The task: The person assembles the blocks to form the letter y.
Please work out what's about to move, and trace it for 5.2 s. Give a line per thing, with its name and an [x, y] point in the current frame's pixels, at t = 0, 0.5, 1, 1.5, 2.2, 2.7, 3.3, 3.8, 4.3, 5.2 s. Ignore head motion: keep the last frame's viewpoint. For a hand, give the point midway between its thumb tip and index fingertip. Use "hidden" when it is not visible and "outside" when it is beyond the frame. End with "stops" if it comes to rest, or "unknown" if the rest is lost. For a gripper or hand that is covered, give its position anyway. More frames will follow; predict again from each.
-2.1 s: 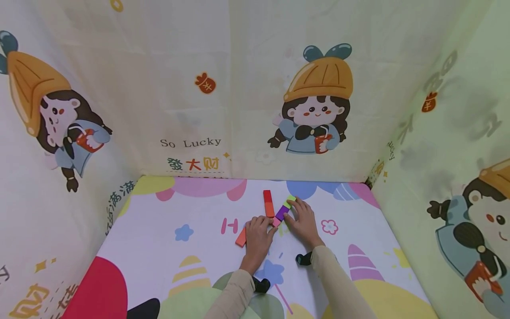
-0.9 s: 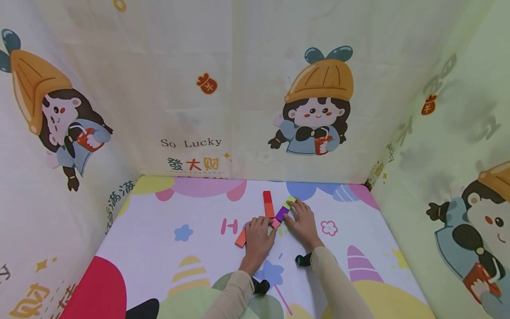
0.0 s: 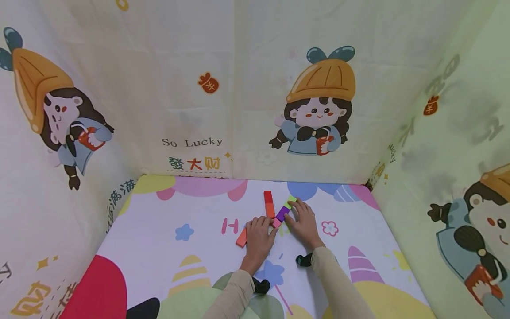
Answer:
left hand: [277, 227] [276, 227] [276, 228] [276, 227] [276, 227] [276, 227] [276, 227] [276, 227] [276, 225] [268, 244]
right hand: [287, 211] [287, 211] [291, 207] [289, 207] [289, 207] [294, 203] [287, 209] stops

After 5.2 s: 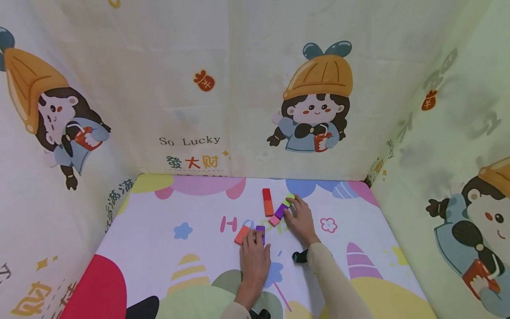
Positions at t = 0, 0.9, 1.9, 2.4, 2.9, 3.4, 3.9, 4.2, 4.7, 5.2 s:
purple rectangular block: [260, 234] [264, 230] stops
left hand: [266, 242] [264, 235] [268, 232] [268, 232] [268, 231] [268, 232] [263, 232] [249, 227] [242, 230] [245, 233]

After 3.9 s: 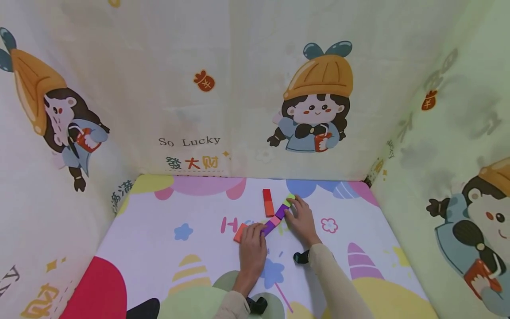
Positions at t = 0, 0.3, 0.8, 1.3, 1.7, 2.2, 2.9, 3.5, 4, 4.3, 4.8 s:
salmon orange rectangular block: [239, 233] [240, 232] [243, 230] [245, 233] [250, 238] [254, 239] [255, 240] [256, 241] [258, 241] [259, 243] [263, 239]
left hand: [264, 232] [250, 228] [243, 230] [245, 234] [253, 237] [257, 239] [258, 239] [259, 240] [261, 242] [262, 243] [268, 233]

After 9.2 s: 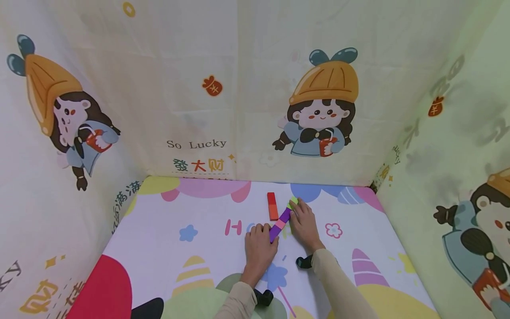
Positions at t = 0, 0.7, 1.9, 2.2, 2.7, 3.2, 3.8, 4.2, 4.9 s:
left hand: [274, 236] [273, 236] [274, 235] [274, 235] [274, 233] [274, 236] [262, 247] stops

